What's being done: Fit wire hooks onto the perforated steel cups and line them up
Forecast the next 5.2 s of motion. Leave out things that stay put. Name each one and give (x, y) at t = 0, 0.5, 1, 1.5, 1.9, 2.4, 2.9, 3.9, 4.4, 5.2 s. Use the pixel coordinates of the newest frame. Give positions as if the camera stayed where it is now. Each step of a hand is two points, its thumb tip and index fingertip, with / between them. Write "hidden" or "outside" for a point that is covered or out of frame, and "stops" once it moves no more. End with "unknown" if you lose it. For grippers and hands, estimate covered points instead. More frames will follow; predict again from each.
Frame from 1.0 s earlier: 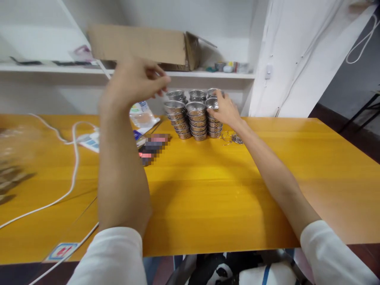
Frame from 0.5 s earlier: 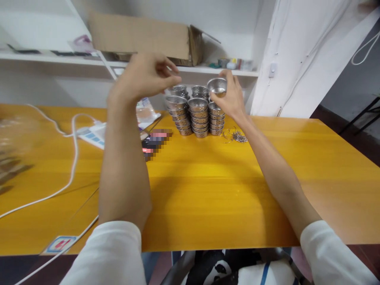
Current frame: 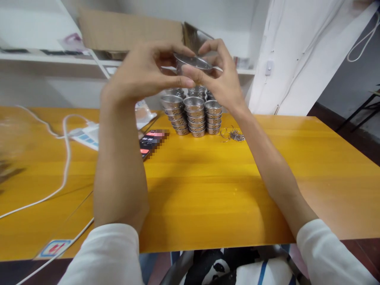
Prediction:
perforated steel cup: (192, 66) (215, 98) (232, 167) (231, 167) (234, 173) (235, 174) (239, 173) (238, 171) (236, 171) (232, 173)
curved wire hook: hidden hidden hidden hidden (243, 151) (247, 158) (244, 159) (243, 159) (242, 160) (239, 169)
left hand: (200, 87)/(196, 56) (218, 118)/(218, 93) (233, 181)/(236, 157) (233, 182)/(235, 151) (236, 190)/(235, 160) (232, 189)/(239, 163) (235, 189)/(239, 165) (239, 187)/(239, 159) (236, 187)/(238, 165) (232, 176)/(234, 166)
right hand: (172, 86)/(179, 56) (228, 80)/(227, 88) (226, 138)/(224, 140) (229, 130)/(226, 129) (252, 151)/(249, 154) (254, 158)/(254, 163) (251, 161)/(248, 165) (251, 161)/(251, 169) (248, 163)/(243, 162) (242, 175)/(243, 179)

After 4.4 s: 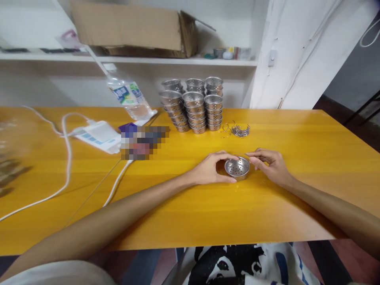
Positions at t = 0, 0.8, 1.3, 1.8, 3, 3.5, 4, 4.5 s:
perforated steel cup: (237, 168) (233, 170) (235, 164) (241, 156) stops
curved wire hook: (243, 156) (240, 165) (244, 165) (249, 157) stops
left hand: (237, 183)/(240, 161) (233, 173)/(235, 162) (240, 177)/(236, 157) (246, 159)/(241, 149) (245, 154)/(244, 154) stops
right hand: (249, 159)/(245, 158) (243, 172)/(244, 176) (245, 165)/(245, 174) (251, 158)/(249, 164) (249, 159)/(249, 170) (250, 158)/(255, 170) (249, 158)/(252, 171) (249, 158)/(247, 171)

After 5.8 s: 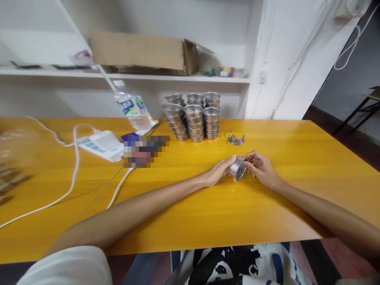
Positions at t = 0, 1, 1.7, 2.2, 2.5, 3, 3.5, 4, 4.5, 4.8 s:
perforated steel cup: (238, 168) (250, 120) stops
perforated steel cup: (212, 97) (212, 97) (212, 97) (208, 95) (210, 96) (211, 96) (232, 83) (225, 154) (237, 166) (238, 166)
left hand: (237, 155)/(245, 167) (239, 158)/(241, 163) (243, 166)/(241, 165) (244, 168)/(242, 167) (245, 167)/(242, 167) (244, 172)/(242, 168) (243, 169)/(240, 164) (238, 161)/(227, 150) (240, 179)/(237, 161) (240, 180)/(239, 155)
right hand: (241, 162)/(246, 160) (253, 112)/(253, 113) (225, 97)/(221, 93) (216, 101)/(213, 101) (218, 101)/(215, 101) (217, 102)/(217, 99) (228, 87)/(233, 87) (238, 155)/(232, 147) (233, 134)/(228, 135) (228, 137)/(227, 139)

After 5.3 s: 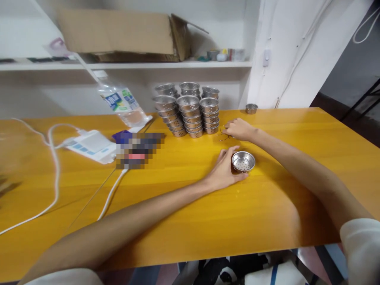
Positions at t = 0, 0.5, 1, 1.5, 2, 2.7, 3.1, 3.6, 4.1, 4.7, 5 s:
perforated steel cup: (243, 162) (237, 156) (236, 158) (235, 155) (237, 153) (236, 152) (235, 152) (234, 150) (233, 159) (238, 159) (237, 156)
curved wire hook: hidden hidden hidden (227, 119) (230, 138) (228, 139) (227, 140) (231, 139) (237, 161) (249, 154) (248, 152)
left hand: (248, 176)/(240, 147) (242, 170)/(238, 147) (241, 171)/(236, 144) (238, 165)/(233, 143) (239, 162)/(233, 146) (238, 161)/(232, 146) (237, 161)/(228, 143) (238, 159)/(234, 144) (239, 172)/(240, 153) (241, 174)/(238, 151) (239, 169)/(239, 148)
right hand: (229, 131)/(227, 132) (229, 132)/(227, 134) (229, 130)/(227, 132) (234, 118)/(228, 120) (236, 141)/(235, 145) (232, 142)/(234, 145) (229, 139)/(228, 142) (224, 140)/(230, 140) (243, 165)/(245, 165) (255, 150)/(253, 158) (253, 146)/(256, 155)

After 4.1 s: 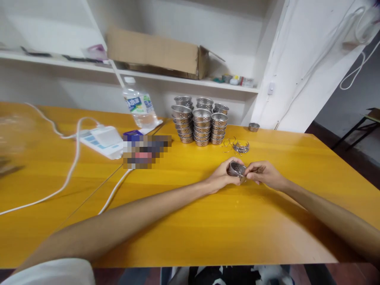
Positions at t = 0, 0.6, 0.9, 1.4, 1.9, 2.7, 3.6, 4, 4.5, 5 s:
perforated steel cup: (236, 171) (241, 172) (240, 169) (242, 169) (243, 171) (241, 178) (243, 176) stops
curved wire hook: (240, 173) (251, 167) (250, 166) (250, 165) (250, 170) (244, 177) stops
left hand: (241, 183)/(242, 166) (243, 186)/(241, 164) (242, 180)/(242, 162) (247, 181)/(246, 163) (248, 185)/(249, 163) (248, 194)/(245, 169) (250, 191)/(243, 167) (251, 193)/(244, 167) (250, 190)/(245, 166) (250, 190)/(243, 166)
right hand: (246, 177)/(246, 178) (258, 164)/(254, 172) (255, 161)/(257, 170) (252, 168)/(253, 178) (253, 172)/(252, 182) (245, 175)/(246, 168) (249, 167)/(245, 169) (248, 169)/(246, 172) (247, 168)/(249, 169) (247, 169)/(248, 169)

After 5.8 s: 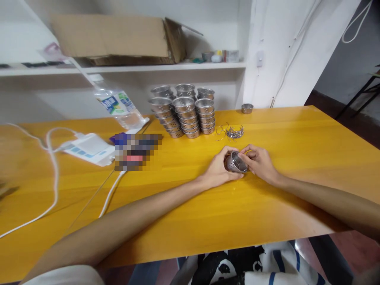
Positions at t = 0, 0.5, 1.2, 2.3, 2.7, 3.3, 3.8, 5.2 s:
perforated steel cup: (237, 163) (238, 163) (237, 159) (257, 107) stops
perforated steel cup: (183, 105) (183, 105) (183, 105) (183, 105) (183, 105) (182, 105) (209, 100) (238, 160)
left hand: (245, 177)/(238, 154) (245, 178)/(238, 155) (246, 173)/(238, 149) (232, 164)/(235, 153) (232, 164)/(235, 153) (232, 165)/(236, 156) (232, 156)/(224, 142) (242, 171)/(237, 150)
right hand: (237, 154)/(241, 157) (238, 154)/(241, 158) (238, 152)/(242, 150) (259, 110)/(258, 109) (263, 104)/(260, 100) (181, 109)/(182, 109) (212, 114)/(214, 114) unknown

